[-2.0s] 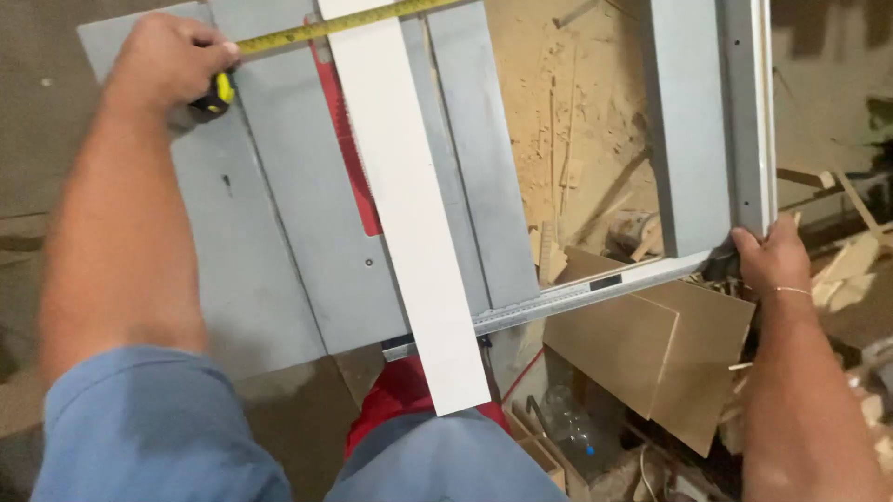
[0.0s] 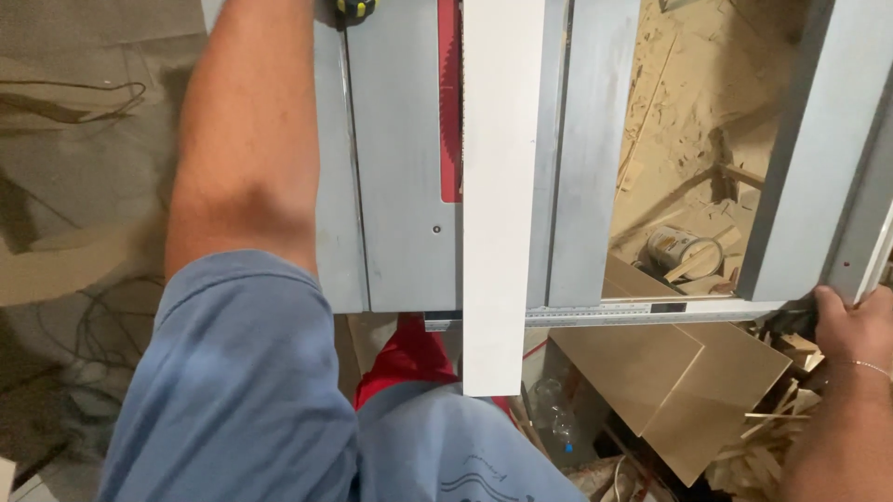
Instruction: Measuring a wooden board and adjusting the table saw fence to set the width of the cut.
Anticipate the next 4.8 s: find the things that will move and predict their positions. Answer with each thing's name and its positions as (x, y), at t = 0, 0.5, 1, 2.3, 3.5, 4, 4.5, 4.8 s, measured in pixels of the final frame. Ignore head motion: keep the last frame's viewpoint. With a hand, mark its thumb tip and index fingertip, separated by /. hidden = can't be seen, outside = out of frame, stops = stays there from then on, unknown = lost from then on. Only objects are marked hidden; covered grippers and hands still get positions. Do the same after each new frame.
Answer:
yellow and black tape measure: hidden hidden (360, 5) outside outside stops
aluminium table saw fence with black lever: (868, 195) (870, 200) (864, 200) outside hidden hidden outside outside
right hand: (821, 287)/(846, 299) (826, 285)/(848, 294) (826, 282)/(855, 281) (823, 278)/(858, 289) unknown

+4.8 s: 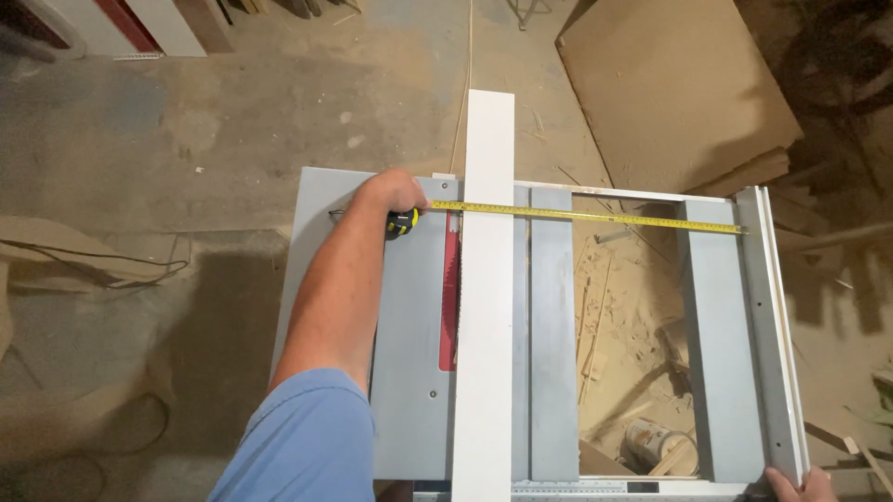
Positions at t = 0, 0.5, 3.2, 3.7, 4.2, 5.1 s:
yellow and black tape measure: (400, 222) (370, 233) (374, 501) outside (372, 488) (369, 267)
aluminium table saw fence with black lever: (772, 323) (762, 325) hidden hidden (768, 387) (761, 320)
left hand: (423, 212)/(414, 214) (402, 214)/(397, 218) (407, 469)/(403, 478) (409, 470)/(404, 483) (406, 457)/(398, 461) (397, 241)/(395, 247)

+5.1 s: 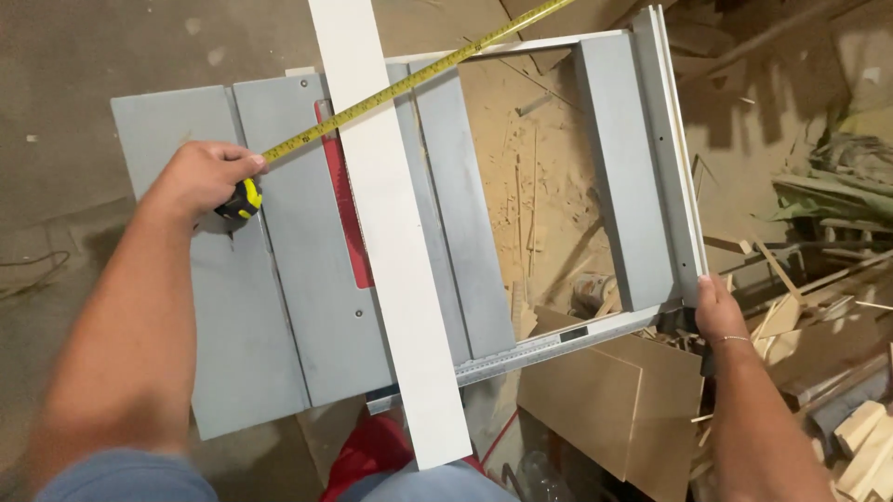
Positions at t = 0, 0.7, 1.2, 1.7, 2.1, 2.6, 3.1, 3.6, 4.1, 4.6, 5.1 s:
yellow and black tape measure: (239, 202) (234, 148) (239, 119) (243, 113) (256, 123) (262, 121) (263, 118) (263, 116) (262, 115) (263, 118) (237, 179)
left hand: (262, 163)/(264, 171) (265, 116)/(264, 125) (272, 90)/(268, 96) (278, 86)/(273, 93) (288, 96)/(282, 102) (290, 98)/(284, 103) (289, 98)/(281, 103) (293, 94)/(285, 100) (292, 90)/(287, 99) (293, 93)/(283, 99) (259, 139)/(254, 154)

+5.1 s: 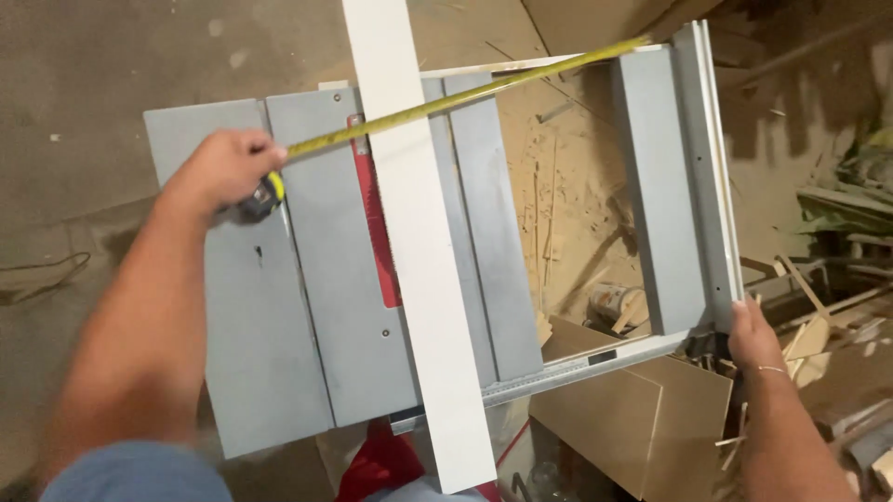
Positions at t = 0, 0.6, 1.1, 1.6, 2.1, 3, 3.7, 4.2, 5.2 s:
yellow and black tape measure: (261, 197) (311, 340) (301, 343) (290, 331) (282, 334) stops
aluminium table saw fence with black lever: (712, 173) (720, 179) (729, 186) (745, 185) (795, 215) (809, 208) (812, 217) (788, 209) (804, 214)
left hand: (284, 157)/(278, 172) (318, 293)/(315, 304) (297, 299)/(291, 289) (285, 300)/(261, 299) (617, 297)/(616, 264) (765, 290)/(719, 258) (746, 283)/(712, 258) (741, 279)/(709, 255) (740, 278)/(708, 254)
right hand: (742, 304)/(737, 301) (740, 301)/(732, 304) (741, 303)/(733, 303) (741, 301)/(731, 301) (743, 304)/(730, 304) (754, 309)/(737, 315) (775, 335)/(777, 329) (743, 364)/(703, 368) (783, 355)/(747, 351)

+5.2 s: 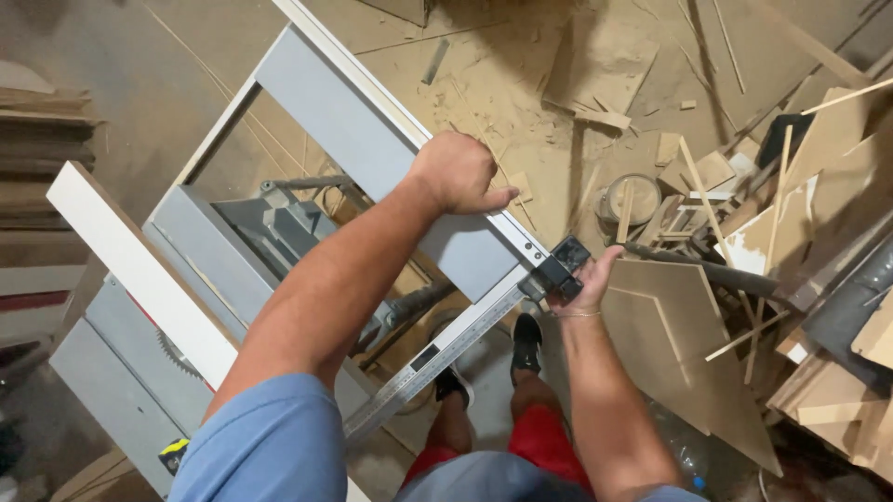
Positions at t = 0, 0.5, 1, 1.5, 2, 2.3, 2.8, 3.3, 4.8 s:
yellow and black tape measure: (174, 456) (174, 456) (174, 456) (177, 463) outside outside outside outside outside
aluminium table saw fence with black lever: (410, 131) (404, 135) (368, 186) stops
left hand: (509, 193)/(475, 183) (516, 196)/(500, 182) (182, 475)/(170, 473) (183, 481)/(149, 480) outside outside outside outside outside
right hand: (631, 245)/(574, 268) (614, 240)/(583, 242) (572, 357)/(585, 364) outside/(230, 498) outside/(210, 461) outside (281, 456)/(290, 456) (318, 429)/(321, 433) (449, 318)/(457, 323)

